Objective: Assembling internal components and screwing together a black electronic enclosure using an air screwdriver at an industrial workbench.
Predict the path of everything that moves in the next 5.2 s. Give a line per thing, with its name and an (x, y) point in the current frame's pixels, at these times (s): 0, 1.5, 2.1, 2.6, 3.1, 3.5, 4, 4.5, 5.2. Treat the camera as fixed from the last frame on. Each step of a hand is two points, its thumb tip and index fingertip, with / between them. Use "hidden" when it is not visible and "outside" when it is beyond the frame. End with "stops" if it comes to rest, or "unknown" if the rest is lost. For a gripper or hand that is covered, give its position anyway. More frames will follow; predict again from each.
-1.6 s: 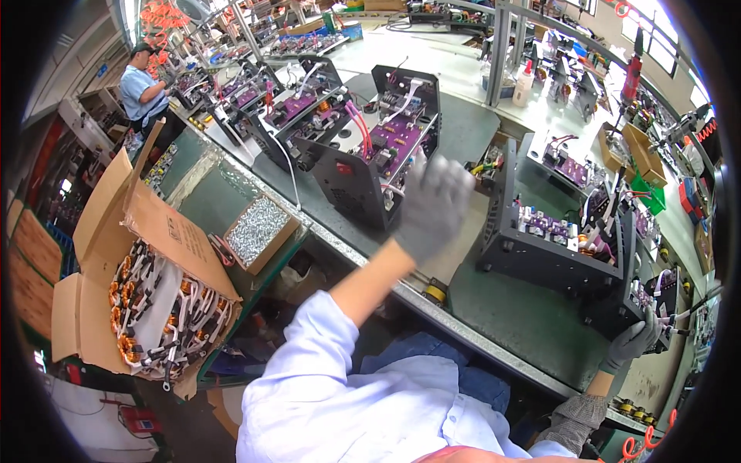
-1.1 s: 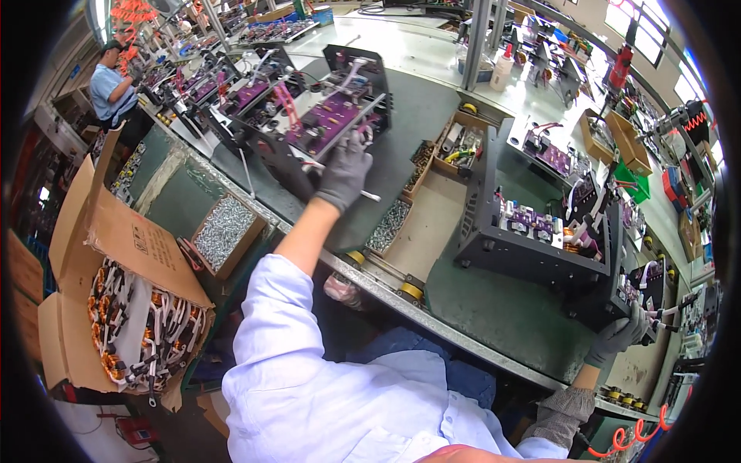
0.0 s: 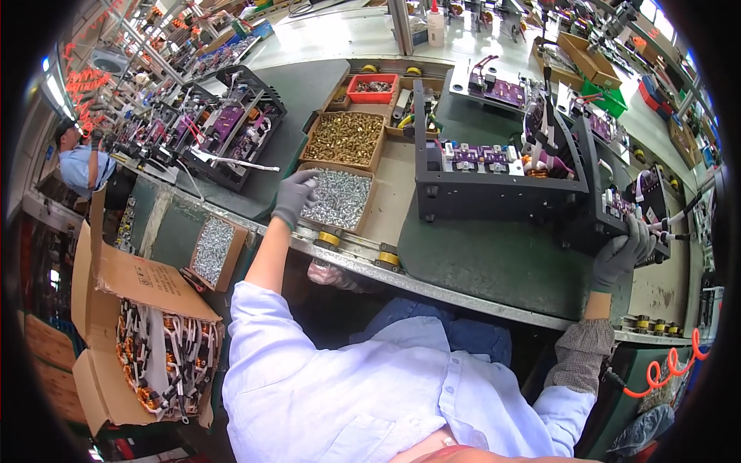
silver air screwdriver: hidden (591, 378) (503, 362) (486, 351) (529, 326) (521, 309) (515, 302) (516, 323) (497, 330)
small silver screw: hidden (461, 246) (465, 275) (458, 275) (534, 224) (525, 206) (522, 198) hidden hidden
left hand: (314, 181)/(318, 174) (456, 236)/(465, 245) (462, 252)/(471, 273) (457, 249)/(464, 263) (510, 195)/(513, 150) (499, 195)/(496, 143) (498, 195)/(493, 144) (504, 198)/(513, 166) (470, 220)/(482, 236)
right hand: (625, 234)/(632, 213) (597, 367)/(596, 363) (514, 424)/(513, 336) (483, 385)/(473, 324) (513, 359)/(530, 293) (512, 327)/(522, 271) (509, 314)/(516, 258) (520, 318)/(510, 275) (502, 338)/(485, 294)

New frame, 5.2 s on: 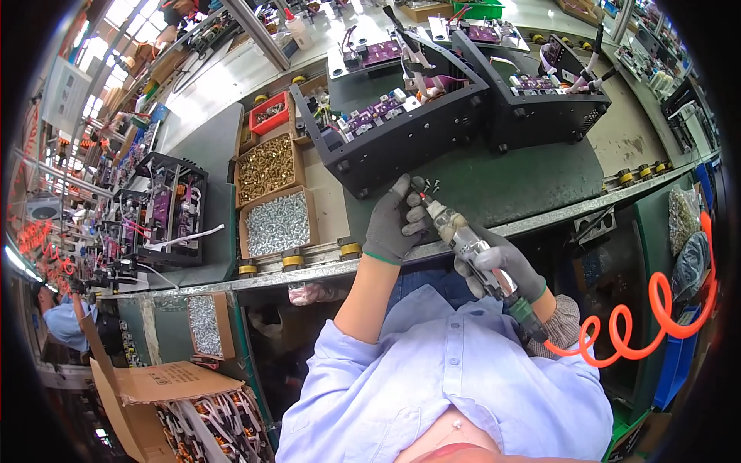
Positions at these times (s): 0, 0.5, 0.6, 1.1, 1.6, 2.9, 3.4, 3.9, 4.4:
silver air screwdriver: (477, 257) (462, 265) (457, 269) (427, 251) (413, 252) hidden hidden hidden hidden
small silver screw: (415, 186) (397, 193) (394, 198) (366, 157) (365, 157) hidden hidden hidden hidden
left hand: (399, 176)/(418, 184) (384, 184)/(402, 185) (379, 183)/(396, 187) (344, 103)/(342, 114) (348, 103)/(345, 121) (322, 109)/(323, 107) (302, 135)/(304, 135) (293, 153)/(290, 148) (293, 105)/(296, 106)
right hand: (483, 261)/(449, 232) (470, 281)/(438, 236) (461, 286)/(432, 234) (430, 266)/(410, 212) (414, 261)/(395, 212) (362, 111)/(367, 102) (339, 135)/(356, 119) (328, 147)/(345, 128) (329, 144)/(343, 126)

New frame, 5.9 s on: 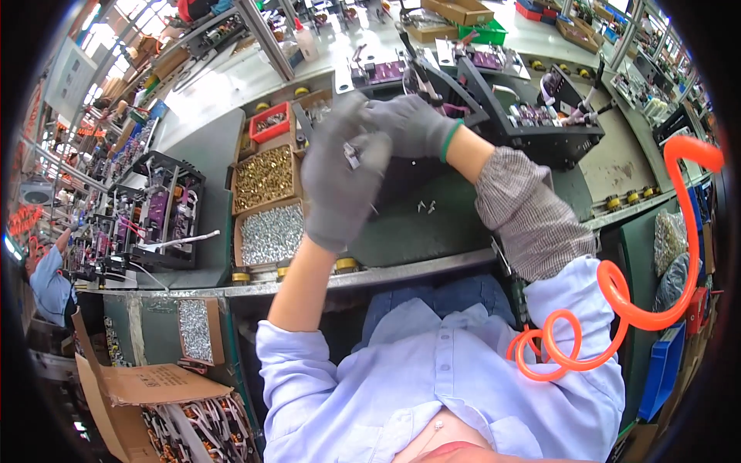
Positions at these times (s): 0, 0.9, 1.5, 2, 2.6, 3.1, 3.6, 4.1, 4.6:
silver air screwdriver: (515, 289) (509, 253) (470, 294) (465, 301) (476, 256) (472, 245) (476, 249) (465, 279) (450, 287)
small silver screw: hidden hidden (403, 227) (399, 244) (428, 181) hidden hidden hidden hidden
small silver screw: hidden hidden hidden hidden hidden hidden hidden (397, 207) (391, 223)
left hand: (372, 139)/(354, 108) (391, 207)/(397, 202) (389, 220)/(407, 223) (389, 228)/(400, 235) (401, 124)/(378, 128) (410, 142)/(386, 143) (417, 207)/(414, 203) (388, 204)/(402, 204) (380, 217)/(393, 214)
right hand: (360, 142)/(359, 123) (505, 255)/(508, 214) (494, 322)/(450, 265) (478, 324)/(443, 267) (470, 264)/(464, 208) (461, 251)/(452, 203) (464, 252)/(457, 202) (467, 300)/(444, 239) (452, 309)/(434, 248)

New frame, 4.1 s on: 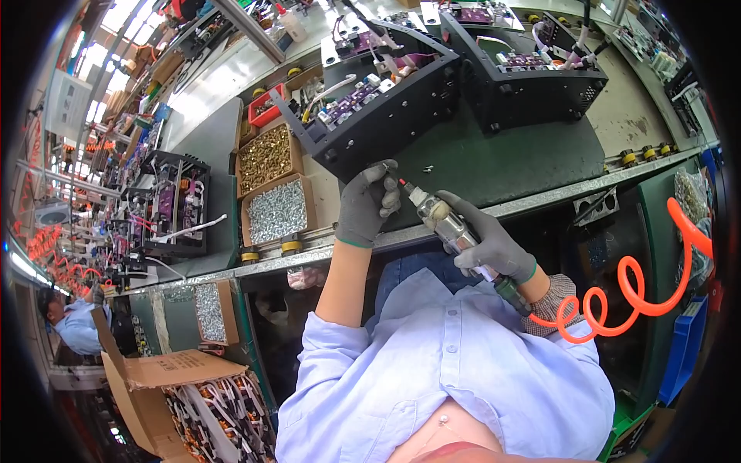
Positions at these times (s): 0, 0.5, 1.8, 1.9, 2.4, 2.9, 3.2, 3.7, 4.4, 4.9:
silver air screwdriver: (463, 241) (449, 250) (453, 239) (473, 244) (475, 245) (514, 248) (565, 229) (600, 193) (595, 182) (544, 213)
small silver screw: (389, 170) (384, 187) hidden hidden hidden hidden hidden hidden hidden hidden
small silver screw: hidden hidden hidden hidden hidden (446, 157) (515, 136) (579, 101) (570, 89) hidden
left hand: (379, 168)/(395, 166) (371, 182)/(386, 178) (337, 127)/(328, 122) (337, 141)/(324, 129) (393, 168)/(417, 179) (438, 139)/(451, 150) (515, 125)/(513, 141) (542, 93)/(525, 52) (544, 93)/(528, 52) (438, 174)/(420, 166)
right hand: (465, 263)/(441, 199) (451, 274)/(432, 210) (440, 247)/(432, 193) (459, 248)/(452, 198) (472, 255)/(459, 202) (514, 260)/(491, 196) (574, 253)/(549, 180) (607, 198)/(590, 147) (599, 180)/(579, 133) (549, 209)/(527, 177)

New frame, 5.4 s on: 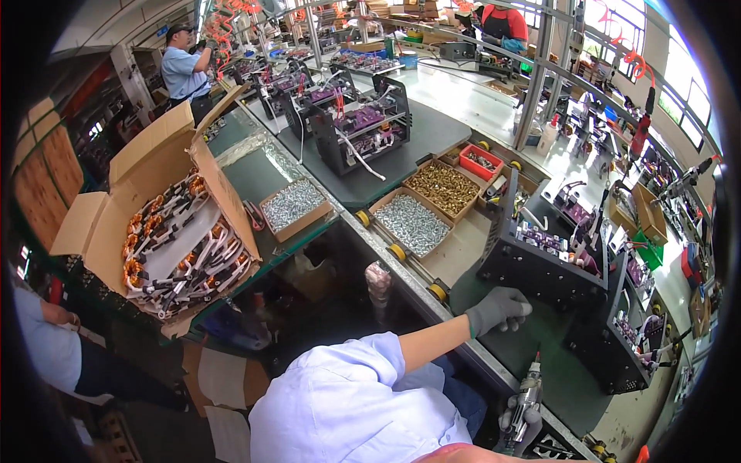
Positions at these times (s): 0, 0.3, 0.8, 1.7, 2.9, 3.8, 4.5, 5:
silver air screwdriver: (526, 405) (519, 408) (516, 421) (558, 415) (560, 416) (574, 410) (544, 384) (538, 360)
small silver screw: hidden hidden (539, 344) (605, 347) (605, 345) hidden hidden hidden
left hand: (526, 312)/(523, 311) (525, 315)/(534, 317) (546, 330)/(543, 341) (625, 332)/(632, 307) (623, 319)/(611, 313) (617, 317)/(615, 310) (607, 313)/(607, 298) (455, 243)/(449, 241)
right hand: (532, 410)/(528, 386) (518, 425)/(532, 377) (510, 438)/(531, 384) (553, 425)/(582, 387) (562, 418)/(587, 384) (588, 400)/(581, 387) (553, 394)/(536, 381) (548, 367)/(530, 360)

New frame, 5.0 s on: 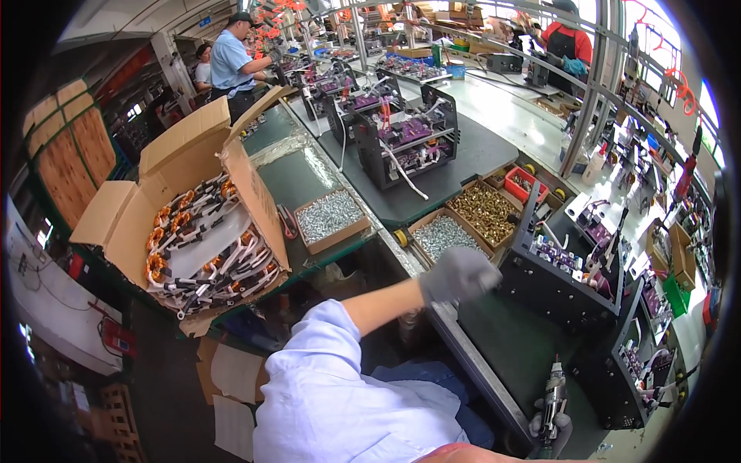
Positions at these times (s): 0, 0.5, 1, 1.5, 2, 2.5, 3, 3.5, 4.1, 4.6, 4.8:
silver air screwdriver: (553, 403) (550, 414) (551, 408) (551, 409) (550, 410) (533, 416) (513, 429) (506, 439) (529, 439) (533, 447) (534, 460)
small silver screw: hidden hidden hidden hidden hidden hidden (532, 365) (557, 374) (582, 381) (589, 394) (591, 407)
left hand: (495, 280)/(489, 277) (448, 256)/(453, 238) (457, 245)/(457, 243) (447, 220)/(452, 222) (449, 224)/(452, 229) (521, 326)/(524, 336) (543, 349)/(535, 367) (543, 364)/(534, 375) (616, 347)/(616, 338) (615, 350)/(614, 345) (608, 351)/(612, 344)
right hand: (561, 412)/(546, 401) (559, 422)/(546, 400) (560, 417)/(554, 393) (561, 416)/(556, 392) (560, 417)/(555, 391) (523, 441)/(546, 391) (500, 458)/(520, 410) (488, 459)/(518, 415) (519, 441)/(557, 419) (522, 450)/(560, 430) outside/(558, 442)

